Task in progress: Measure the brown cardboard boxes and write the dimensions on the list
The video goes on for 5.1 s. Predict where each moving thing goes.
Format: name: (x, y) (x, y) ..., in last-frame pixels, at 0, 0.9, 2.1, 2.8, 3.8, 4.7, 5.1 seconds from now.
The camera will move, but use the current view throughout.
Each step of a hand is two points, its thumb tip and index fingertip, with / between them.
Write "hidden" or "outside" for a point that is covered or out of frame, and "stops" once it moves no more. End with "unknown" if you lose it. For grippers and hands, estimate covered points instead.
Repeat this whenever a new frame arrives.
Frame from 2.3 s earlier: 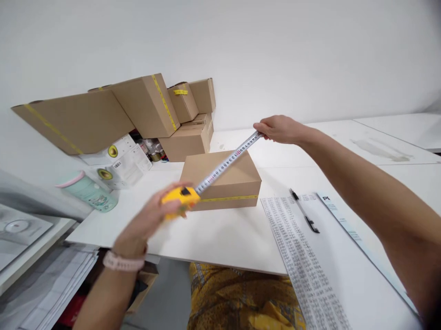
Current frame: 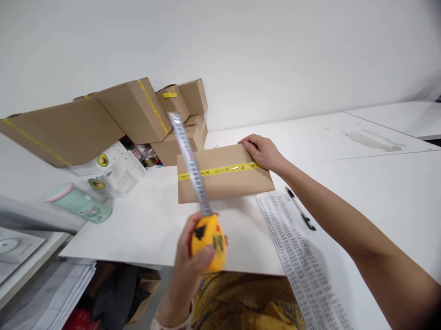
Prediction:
yellow tape measure: (209, 243) (247, 263) (255, 307) (248, 266) (240, 225) stops
brown cardboard box with yellow tape: (225, 171) (221, 181) (213, 185) stops
black and clear pen: (300, 208) (300, 208) (300, 208) (300, 208) (328, 184) (337, 181) (330, 175)
paper list of dimensions: (320, 266) (320, 266) (320, 266) (320, 266) (319, 249) (310, 241) (309, 242)
left hand: (212, 238)/(207, 215) (262, 267)/(251, 245) (259, 329)/(255, 277) (254, 275)/(246, 239) (318, 286)/(312, 235) (326, 231)/(310, 207) (327, 232)/(310, 206)
right hand: (245, 144)/(240, 148) (238, 152)/(224, 152) (295, 185)/(280, 170) (286, 222)/(284, 218) (315, 182)/(316, 184) (304, 181)/(308, 186) (300, 180)/(307, 185)

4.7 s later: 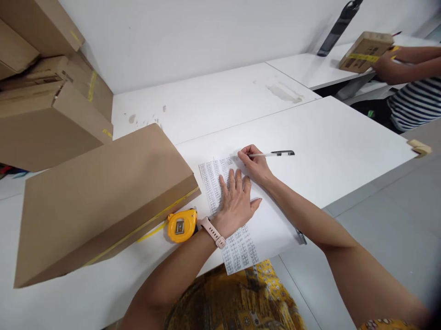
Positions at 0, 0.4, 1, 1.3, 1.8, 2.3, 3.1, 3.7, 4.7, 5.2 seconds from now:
black and clear pen: (267, 154) (262, 148) (260, 147) (259, 147) (258, 147) (259, 148) (260, 148) (263, 149) (259, 143) (259, 143)

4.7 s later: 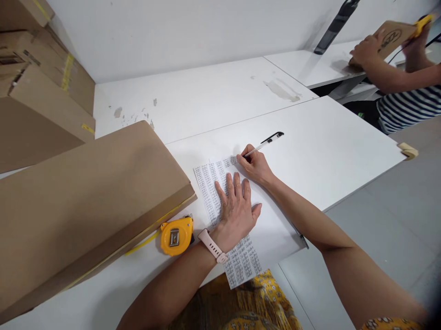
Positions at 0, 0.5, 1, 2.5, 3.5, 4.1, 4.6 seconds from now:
yellow tape measure: (176, 237) (176, 237) (176, 237) (176, 237) (176, 237) (183, 234) (193, 259)
black and clear pen: (261, 146) (261, 146) (262, 146) (262, 145) (246, 176) stops
right hand: (237, 157)/(243, 159) (237, 157)/(243, 159) (238, 156)/(244, 159) (239, 156)/(245, 159) (267, 146)/(255, 131) (267, 147)/(259, 133) (241, 184)/(226, 178)

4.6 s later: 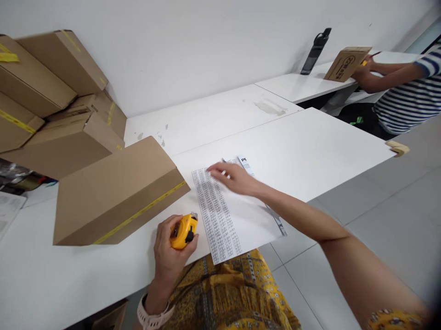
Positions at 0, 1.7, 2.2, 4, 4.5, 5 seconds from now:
yellow tape measure: (183, 232) hidden (7, 225) outside (129, 292) (138, 272)
right hand: (215, 174)/(208, 172) (150, 153)/(159, 158) (145, 154)/(139, 149) (150, 151)/(159, 154) (111, 146)/(119, 153) (106, 160)/(121, 162)

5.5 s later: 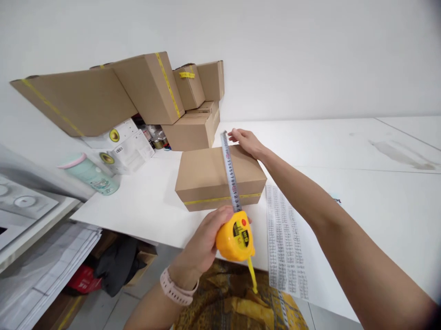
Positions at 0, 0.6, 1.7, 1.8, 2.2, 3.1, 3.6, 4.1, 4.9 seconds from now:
yellow tape measure: (236, 237) (176, 223) (229, 293) (228, 295) (231, 293) (240, 302) (259, 281) (279, 230) (274, 237)
brown cardboard box with yellow tape: (220, 178) (222, 177) (231, 179) (231, 177) (231, 179) (210, 181) stops
black and clear pen: (318, 224) (318, 224) (318, 224) (318, 224) (318, 224) (318, 224) (318, 224) (316, 208) (340, 191)
paper list of dimensions: (303, 247) (303, 247) (303, 247) (303, 247) (303, 247) (303, 247) (303, 247) (303, 247) (323, 227)
left hand: (233, 209)/(241, 215) (174, 204)/(178, 202) (238, 268)/(240, 268) (237, 270)/(239, 270) (239, 272)/(239, 271) (251, 305)/(253, 287) (268, 295)/(251, 239) (282, 245)/(286, 231) (306, 237)/(306, 209)
right hand: (232, 130)/(230, 139) (258, 178)/(255, 163) (266, 156)/(246, 145) (265, 156)/(244, 145) (261, 158)/(241, 151) (317, 178)/(294, 165) (302, 256)/(291, 240) (307, 196)/(313, 191) (319, 181)/(309, 187)

